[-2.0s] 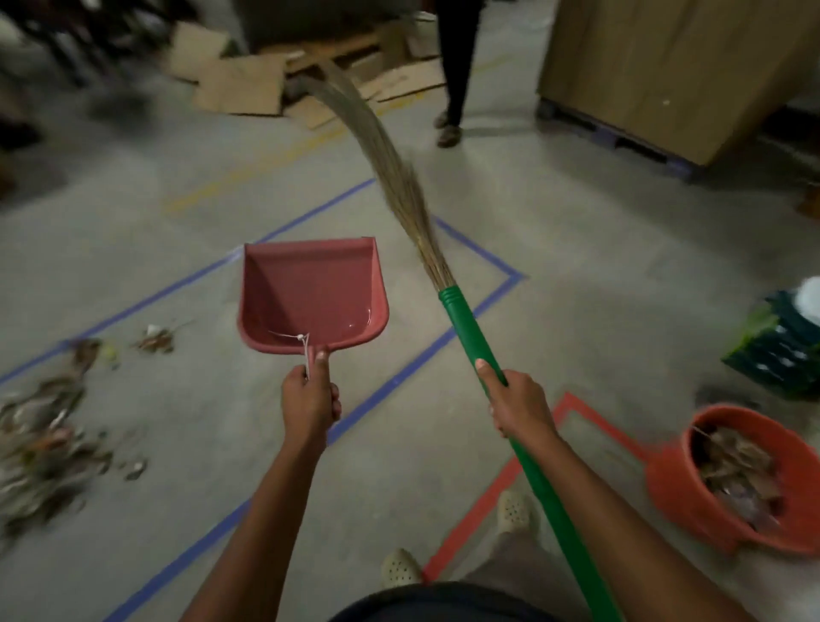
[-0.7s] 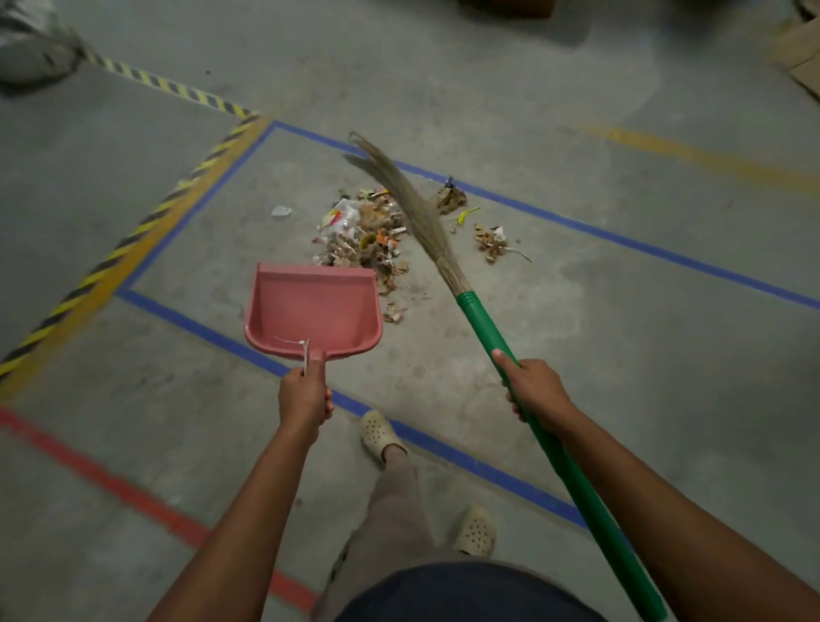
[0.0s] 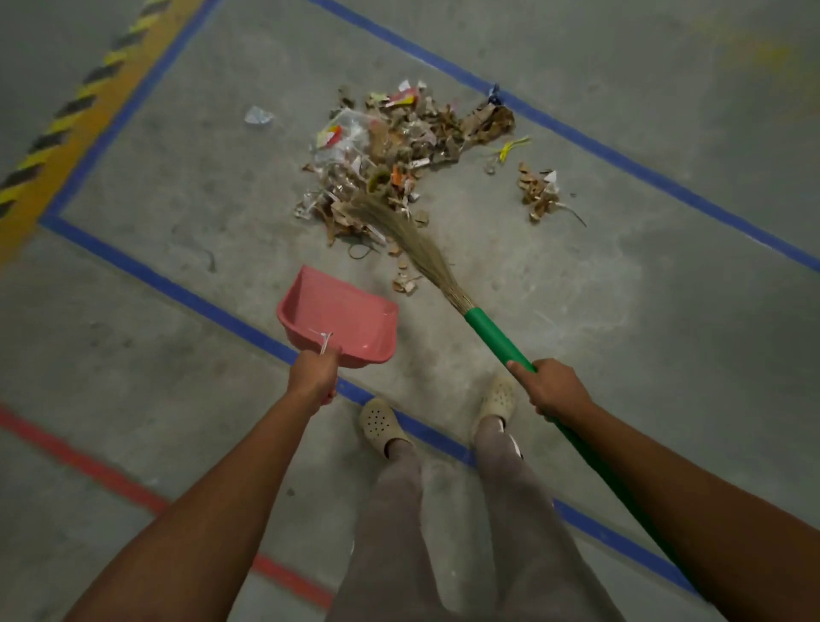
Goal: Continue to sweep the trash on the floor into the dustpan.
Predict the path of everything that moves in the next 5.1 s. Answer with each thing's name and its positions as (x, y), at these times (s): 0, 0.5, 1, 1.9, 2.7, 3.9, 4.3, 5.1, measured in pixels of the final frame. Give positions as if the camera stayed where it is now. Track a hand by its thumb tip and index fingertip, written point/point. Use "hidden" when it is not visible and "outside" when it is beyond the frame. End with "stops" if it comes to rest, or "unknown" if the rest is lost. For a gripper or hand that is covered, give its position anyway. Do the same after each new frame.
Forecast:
pink plastic dustpan: (338, 319) (398, 321) (442, 271) (496, 201) (465, 162) (445, 208) (444, 214) (429, 243)
grass broom with green handle: (497, 340) (514, 322) (539, 290) (590, 269) (585, 158) (567, 183) (581, 191) (526, 212)
bunch of cardboard, paper and orange scraps: (400, 173) (400, 173) (435, 179) (454, 163) (454, 163) (471, 131) (477, 132) (456, 183)
left hand: (334, 342)/(336, 367) (393, 337)/(392, 357) (437, 289)/(433, 308) (489, 218)/(486, 235) (463, 179)/(465, 201) (444, 229)/(444, 250) (442, 238)/(439, 258) (425, 256)/(422, 276)
right hand: (508, 359)/(528, 390) (528, 333)/(544, 342) (556, 308)/(565, 319) (588, 267)/(585, 290) (585, 160)/(592, 181) (584, 192)/(602, 202) (595, 203)/(611, 215) (539, 217)/(552, 223)

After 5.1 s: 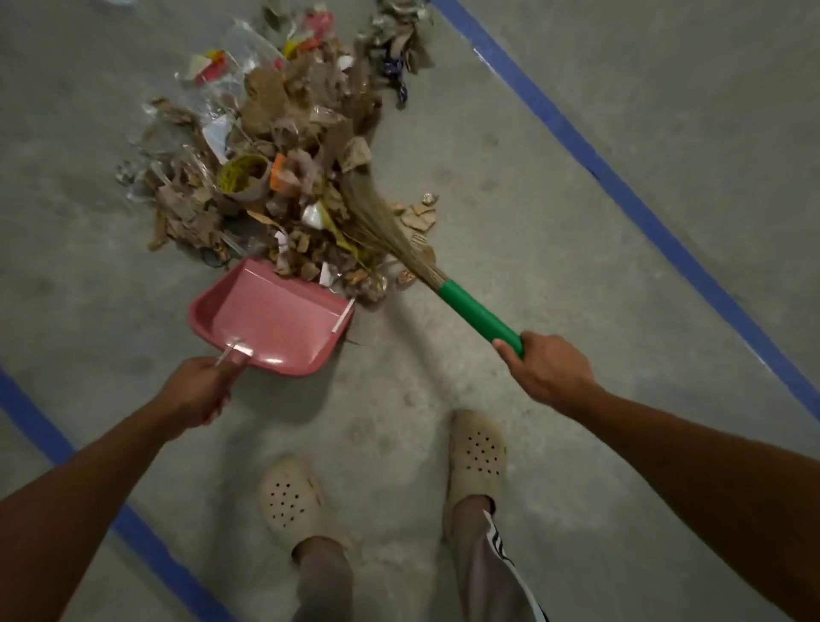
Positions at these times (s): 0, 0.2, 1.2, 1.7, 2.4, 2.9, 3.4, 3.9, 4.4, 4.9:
pink plastic dustpan: (272, 319) (276, 313) (289, 295) (270, 318) (209, 299) (232, 286) (182, 277) hidden hidden hidden
grass broom with green handle: (479, 317) (532, 333) (465, 362) (470, 383) (425, 281) (352, 332) (394, 365) hidden hidden hidden
bunch of cardboard, paper and orange scraps: (318, 228) (319, 218) (301, 258) (294, 279) (230, 274) (230, 269) (138, 239) hidden hidden hidden
left hand: (247, 346)/(229, 385) (250, 340)/(232, 378) (273, 314)/(261, 351) (246, 340)/(235, 380) (199, 325)/(194, 360) (225, 302)/(236, 328) (164, 317)/(169, 396) unknown
right hand: (496, 339)/(520, 356) (551, 364)/(573, 387) (478, 392)/(497, 408) (476, 412)/(489, 446) (417, 277)/(432, 315) (358, 350)/(387, 375) (420, 411)/(474, 435) unknown

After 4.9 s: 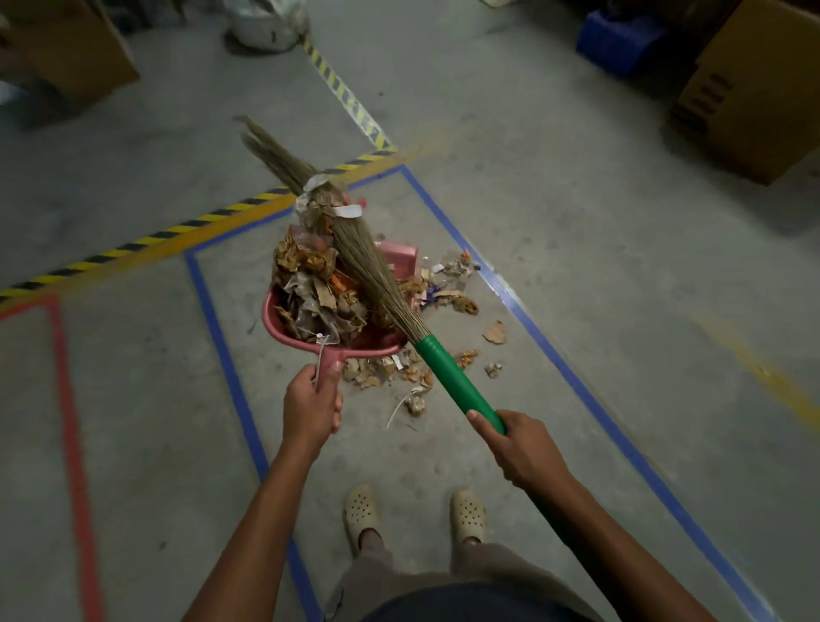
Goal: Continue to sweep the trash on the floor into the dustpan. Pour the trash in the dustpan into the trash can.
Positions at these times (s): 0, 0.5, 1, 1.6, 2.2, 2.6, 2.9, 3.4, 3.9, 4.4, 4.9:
pink plastic dustpan: (340, 303) (248, 441) outside hidden hidden hidden hidden hidden hidden hidden hidden
grass broom with green handle: (450, 375) (407, 445) outside outside hidden hidden hidden hidden hidden hidden hidden
bunch of cardboard, paper and orange scraps: (319, 285) (216, 388) outside outside hidden hidden hidden outside outside outside outside
left hand: (338, 362)/(337, 387) (276, 506)/(287, 542) outside unknown
right hand: (466, 411)/(484, 440) (442, 475)/(472, 491) outside outside unknown

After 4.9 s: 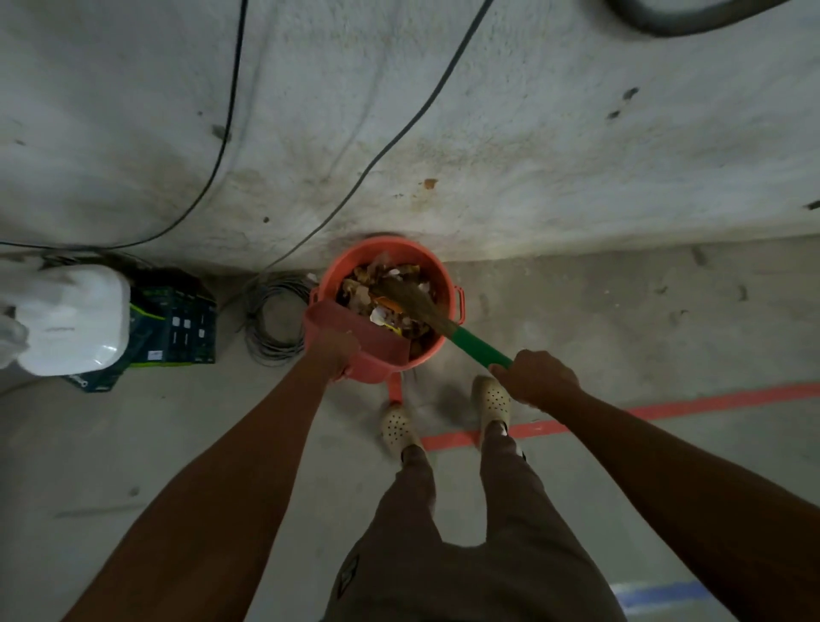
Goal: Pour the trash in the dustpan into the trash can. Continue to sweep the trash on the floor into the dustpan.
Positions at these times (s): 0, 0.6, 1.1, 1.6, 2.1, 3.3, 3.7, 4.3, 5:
pink plastic dustpan: (357, 340) (360, 352) (397, 409) (440, 331) (762, 376) outside outside outside outside
grass broom with green handle: (480, 350) (530, 432) (580, 463) (578, 432) outside outside outside outside outside
left hand: (351, 346)/(349, 352) (354, 370)/(348, 366) (397, 421)/(392, 438) (435, 372)/(425, 409) (698, 447)/(665, 454) outside outside outside outside
right hand: (492, 365)/(519, 377) (548, 460)/(571, 488) (597, 488)/(622, 500) (598, 465)/(618, 491) outside outside outside outside outside

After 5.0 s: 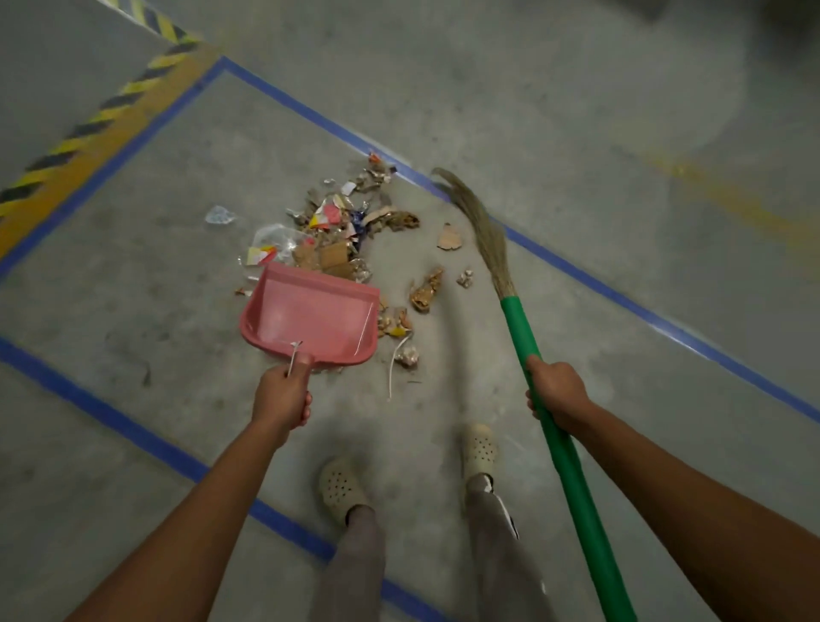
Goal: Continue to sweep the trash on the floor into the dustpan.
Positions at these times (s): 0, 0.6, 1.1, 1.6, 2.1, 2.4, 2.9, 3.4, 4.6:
pink plastic dustpan: (311, 315) (376, 321) (369, 343) (341, 389) (292, 428) (269, 418) (246, 391) (295, 365) (288, 356)
grass broom with green handle: (528, 353) (497, 361) (507, 369) (470, 427) (438, 482) (393, 460) (394, 393) (360, 390) (352, 403)
bunch of cardboard scraps and clear plastic: (320, 260) (320, 260) (320, 260) (320, 260) (320, 260) (320, 260) (320, 260) (299, 311) (283, 311)
left hand: (306, 352)/(305, 382) (373, 344)/(370, 366) (361, 370)/(351, 389) (329, 417)/(315, 434) (281, 455)/(271, 474) (257, 442)/(246, 462) (231, 400)/(217, 430) (282, 372)/(275, 393) (278, 367)/(273, 394)
right hand: (528, 362)/(528, 385) (496, 365)/(504, 385) (507, 376)/(514, 397) (468, 431)/(479, 456) (435, 485)/(434, 514) (387, 466)/(394, 489) (393, 397)/(399, 424) (363, 398)/(372, 417) (357, 413)/(367, 434)

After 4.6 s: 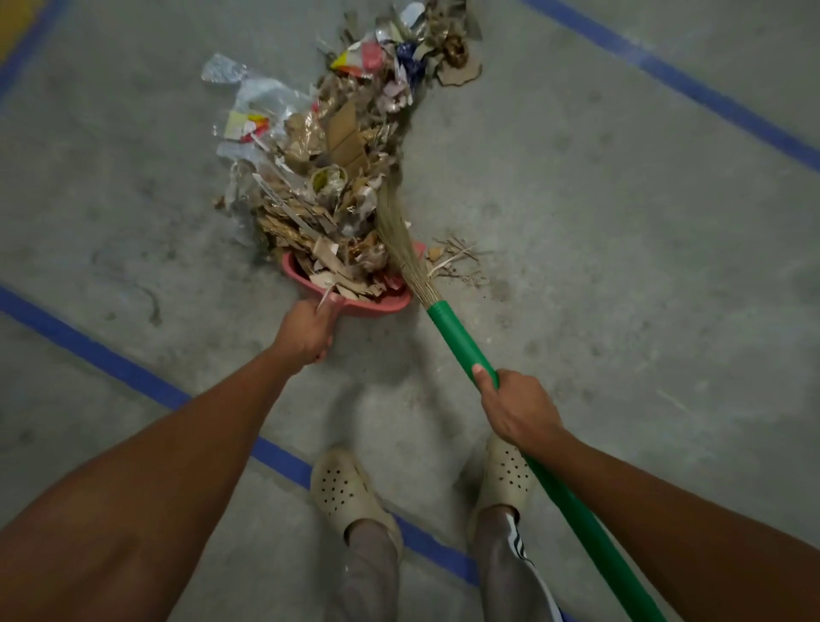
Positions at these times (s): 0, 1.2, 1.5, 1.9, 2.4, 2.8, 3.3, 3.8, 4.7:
bunch of cardboard scraps and clear plastic: (331, 212) outside hidden hidden hidden hidden hidden hidden hidden

